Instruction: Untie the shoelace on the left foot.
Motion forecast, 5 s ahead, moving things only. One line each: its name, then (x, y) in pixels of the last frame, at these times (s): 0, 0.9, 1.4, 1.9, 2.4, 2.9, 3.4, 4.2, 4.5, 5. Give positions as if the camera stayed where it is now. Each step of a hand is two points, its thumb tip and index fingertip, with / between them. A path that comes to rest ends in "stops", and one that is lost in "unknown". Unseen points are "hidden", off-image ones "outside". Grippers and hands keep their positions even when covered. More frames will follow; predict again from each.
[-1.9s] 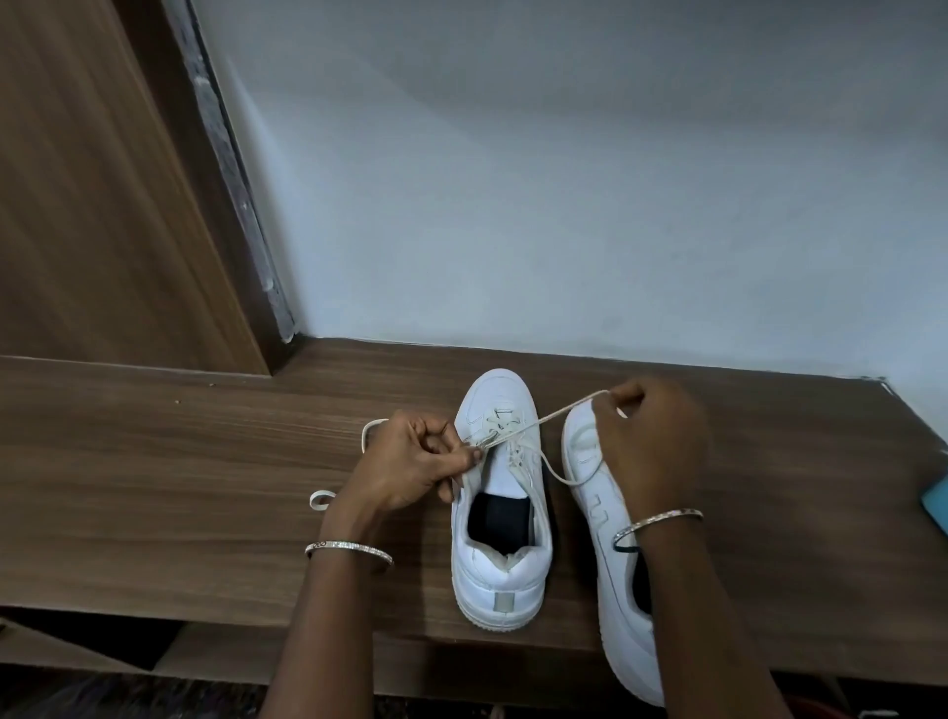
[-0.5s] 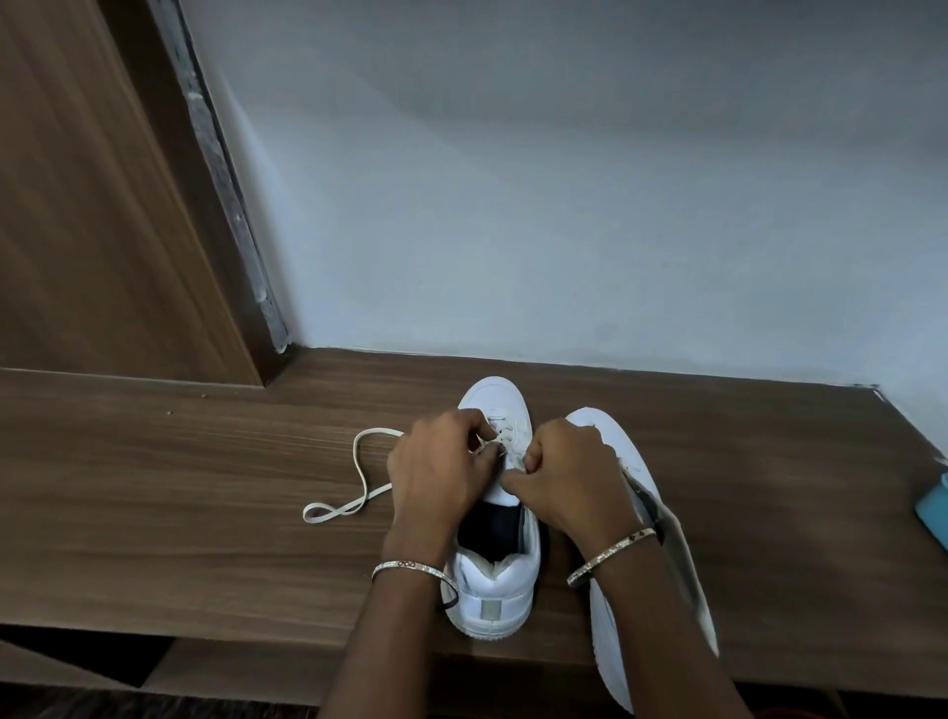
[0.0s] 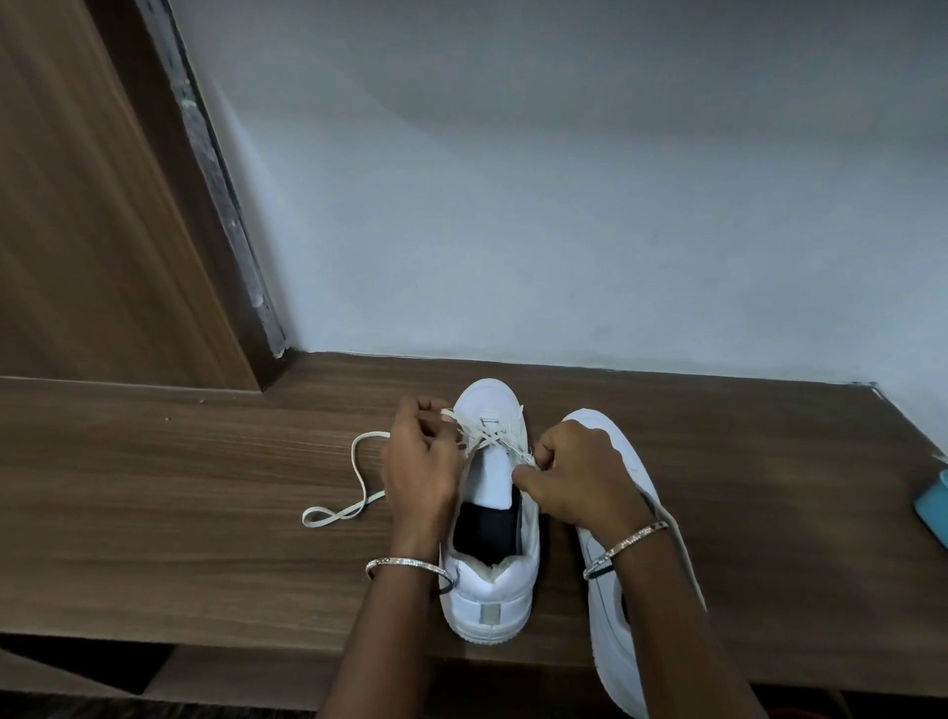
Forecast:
long off-white shoelace: (471, 433) (490, 437) (469, 440) (489, 438) (481, 439) (492, 442) (455, 422) (488, 440) (475, 446) (478, 441)
left hand: (445, 422)/(450, 411) (487, 435)/(484, 431) (433, 415)/(439, 422) (480, 426)/(476, 433) (462, 418)/(459, 432) (487, 417)/(475, 413) (405, 396)/(403, 404) (495, 468)/(468, 447) (463, 457)/(443, 469) (453, 459)/(431, 472)
right hand: (524, 470)/(550, 476) (521, 469)/(547, 477) (525, 470)/(546, 478) (523, 468)/(544, 479) (525, 471)/(546, 484) (523, 467)/(547, 481) (523, 470)/(547, 484) (499, 458)/(514, 438) (486, 450)/(484, 433) (561, 406)/(540, 422)

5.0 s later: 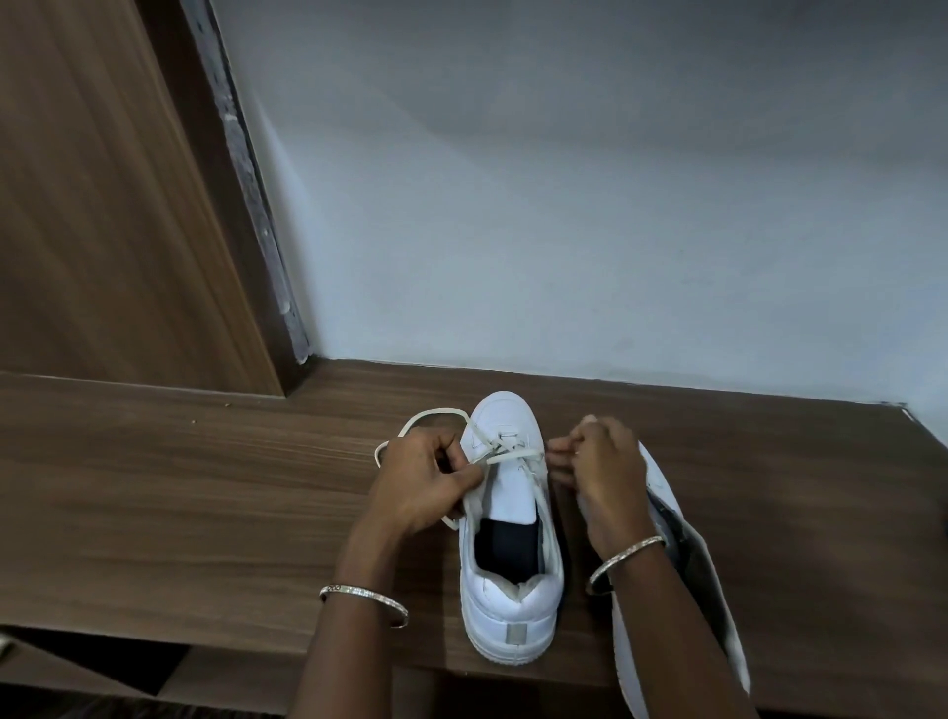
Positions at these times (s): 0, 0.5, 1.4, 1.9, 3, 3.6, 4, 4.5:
long off-white shoelace: (501, 452) (489, 449) (487, 453) (527, 447) (488, 453) (519, 461) (504, 443) (507, 440)
left hand: (475, 469)/(454, 481) (478, 469)/(458, 482) (477, 471)/(456, 482) (475, 473)/(458, 482) (478, 474)/(459, 484) (479, 473)/(463, 477) (508, 455)/(517, 426) (495, 431)/(488, 434)
right hand: (585, 419)/(564, 435) (495, 449)/(500, 446) (493, 456)/(495, 458) (597, 429)/(599, 419) (492, 455)/(496, 458) (625, 423)/(624, 438) (510, 471)/(530, 467) (538, 477)/(547, 473)

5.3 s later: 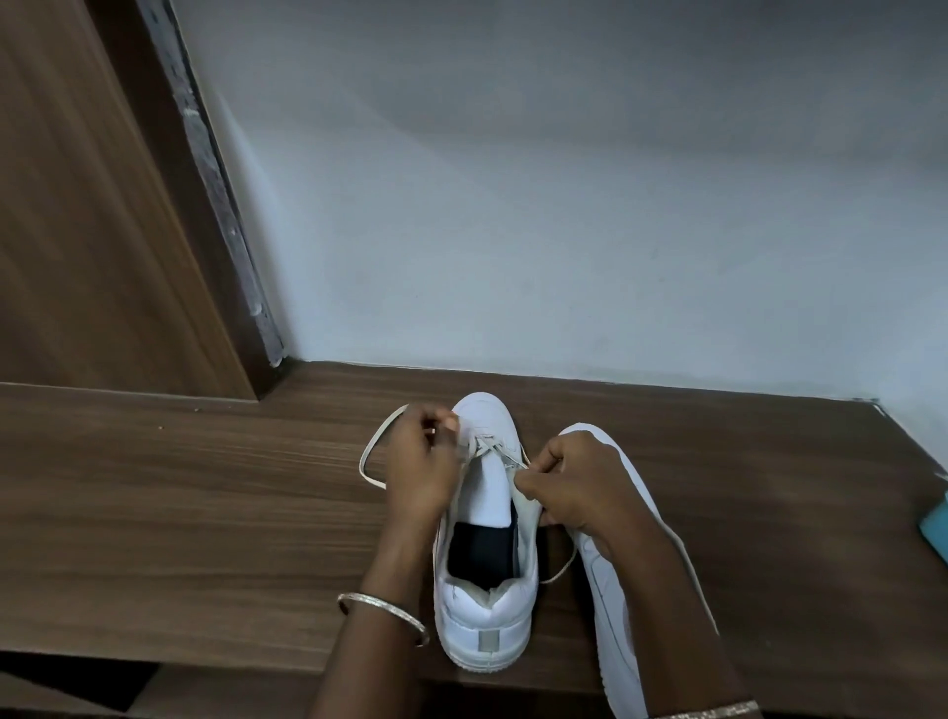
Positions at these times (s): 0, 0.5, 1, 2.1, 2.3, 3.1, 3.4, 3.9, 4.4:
long off-white shoelace: (468, 445) (476, 448) (430, 439) (432, 437) (414, 450) (408, 441) (446, 442) (420, 438) (390, 423)
left hand: (446, 422)/(454, 423) (486, 447)/(488, 437) (405, 413)/(403, 415) (386, 417)/(396, 420) (355, 418)/(349, 422) (339, 433)/(347, 430) (464, 430)/(463, 426) (365, 421)/(368, 421) (474, 476)/(456, 461)
right hand: (522, 481)/(530, 485) (521, 481)/(531, 486) (524, 482)/(533, 486) (525, 481)/(534, 486) (521, 481)/(533, 484) (519, 480)/(530, 484) (519, 480)/(532, 486) (518, 480)/(531, 486) (495, 468)/(484, 446)

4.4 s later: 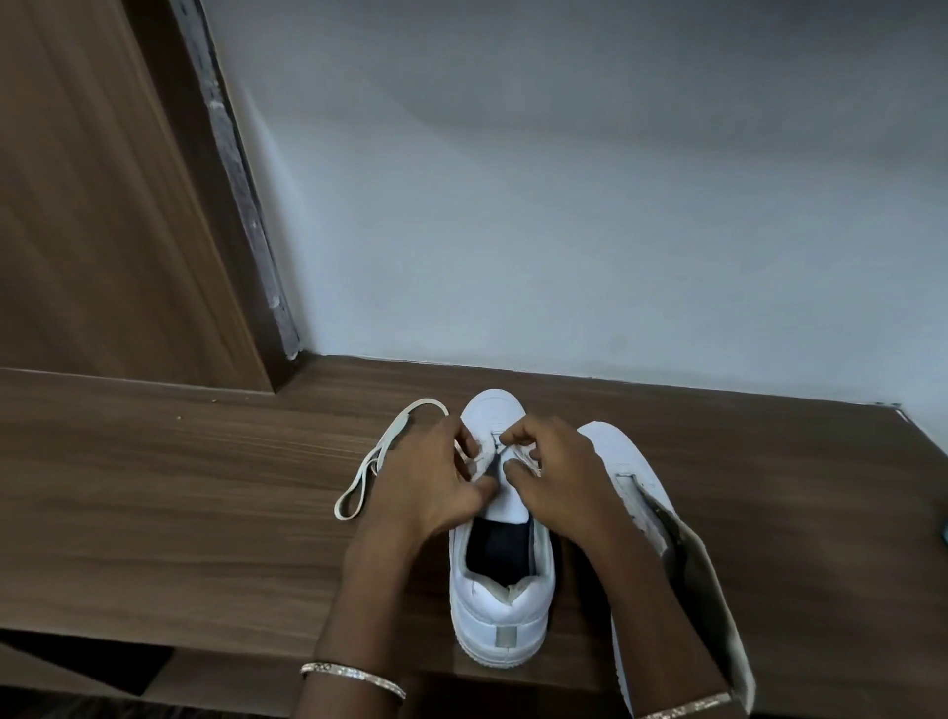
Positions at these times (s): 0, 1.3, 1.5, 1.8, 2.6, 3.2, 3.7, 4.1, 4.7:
long off-white shoelace: (407, 417) (471, 448) (519, 438) (506, 440) (535, 438) (489, 444) (511, 444) (487, 444) (537, 439)
left hand: (491, 471)/(473, 456) (465, 464)/(454, 480) (463, 468)/(455, 481) (468, 465)/(457, 481) (469, 466)/(458, 480) (468, 465)/(460, 482) (470, 467)/(460, 482) (468, 466)/(459, 481) (491, 457)/(481, 442)
right hand: (512, 464)/(501, 442) (494, 448)/(498, 451) (591, 408)/(588, 417) (515, 434)/(515, 418) (614, 420)/(612, 427) (512, 445)/(506, 453) (540, 420)/(543, 415) (507, 437)/(501, 447) (584, 427)/(578, 419)

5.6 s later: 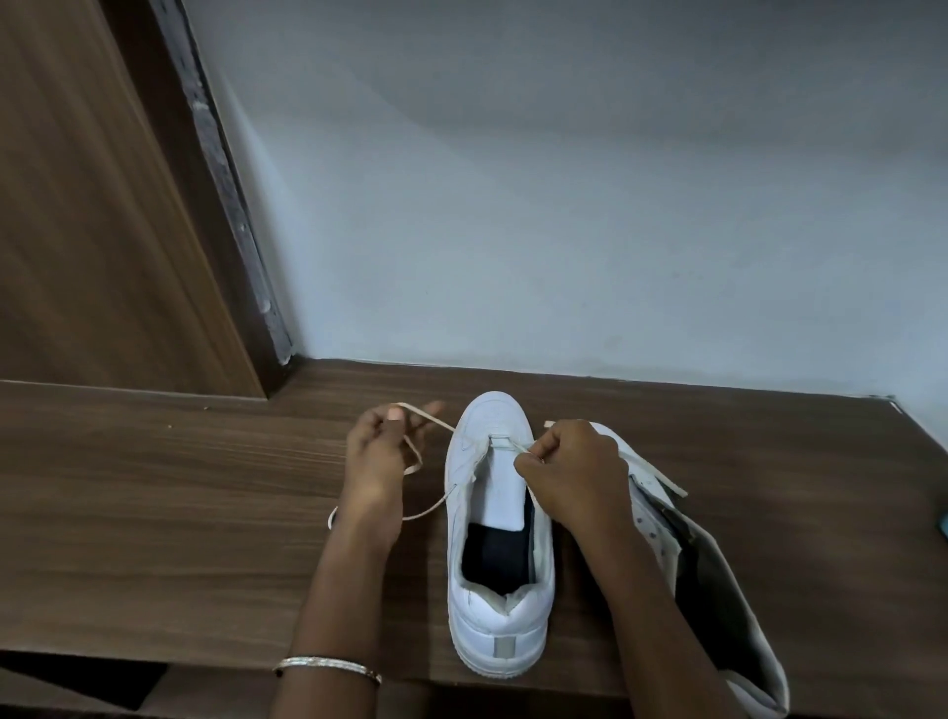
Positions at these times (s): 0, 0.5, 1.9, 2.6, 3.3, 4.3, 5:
long off-white shoelace: (427, 422) (445, 452) (399, 445) (408, 436) (419, 443) (514, 443) (791, 609)
left hand: (400, 412)/(409, 421) (466, 445)/(460, 449) (346, 391)/(357, 400) (380, 391)/(390, 412) (395, 368)/(393, 392) (550, 493)/(537, 537) outside
right hand: (531, 457)/(532, 459) (532, 454)/(533, 459) (536, 453)/(539, 462) (537, 454)/(540, 462) (427, 494)/(423, 423) (577, 346)/(531, 385) outside

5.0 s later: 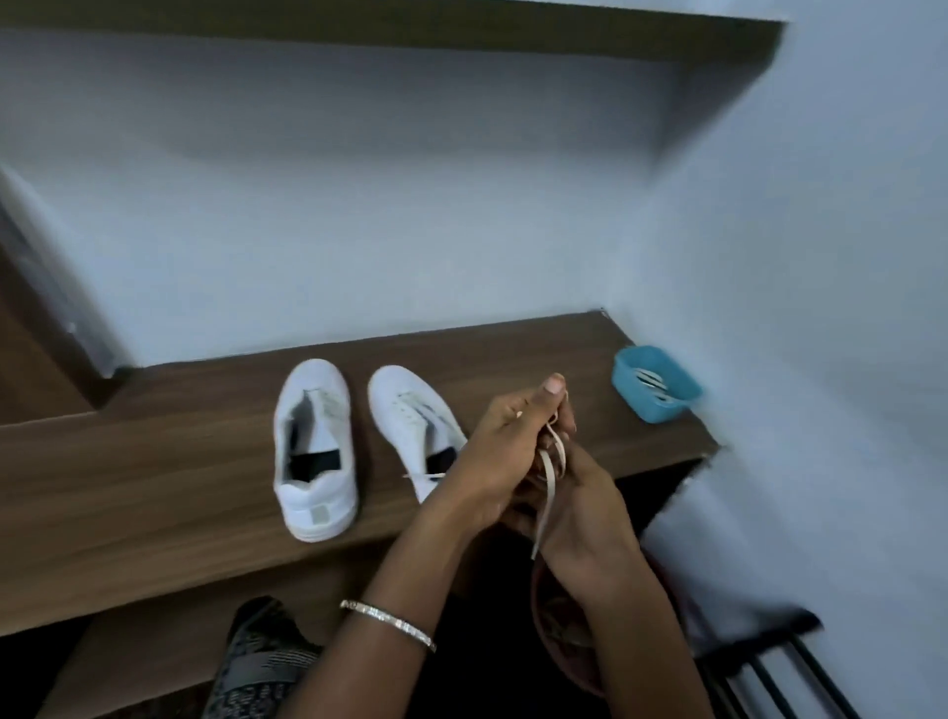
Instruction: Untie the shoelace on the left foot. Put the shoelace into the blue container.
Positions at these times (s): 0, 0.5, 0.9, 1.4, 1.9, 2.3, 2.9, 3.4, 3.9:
long off-white shoelace: (551, 460) (639, 524) (610, 570) (576, 624) stops
blue plastic container: (655, 384) (655, 384) (655, 384) (655, 384) (655, 384) (655, 384) (651, 388) (586, 400) (535, 423)
left hand: (561, 376)/(569, 435) (651, 475)/(662, 496) (617, 531)/(614, 528) (583, 523)/(599, 529) (559, 482)/(574, 490) (600, 408)/(604, 401) (611, 387)/(625, 361) (533, 379)/(551, 372) (495, 388)/(491, 401)
right hand: (552, 433)/(509, 437) (671, 502)/(658, 501) (664, 549)/(657, 551) (652, 531)/(644, 533) (615, 456)/(605, 449) (664, 420)/(673, 405) (662, 406)/(662, 396) (600, 411)/(601, 414) (538, 445)/(539, 446)

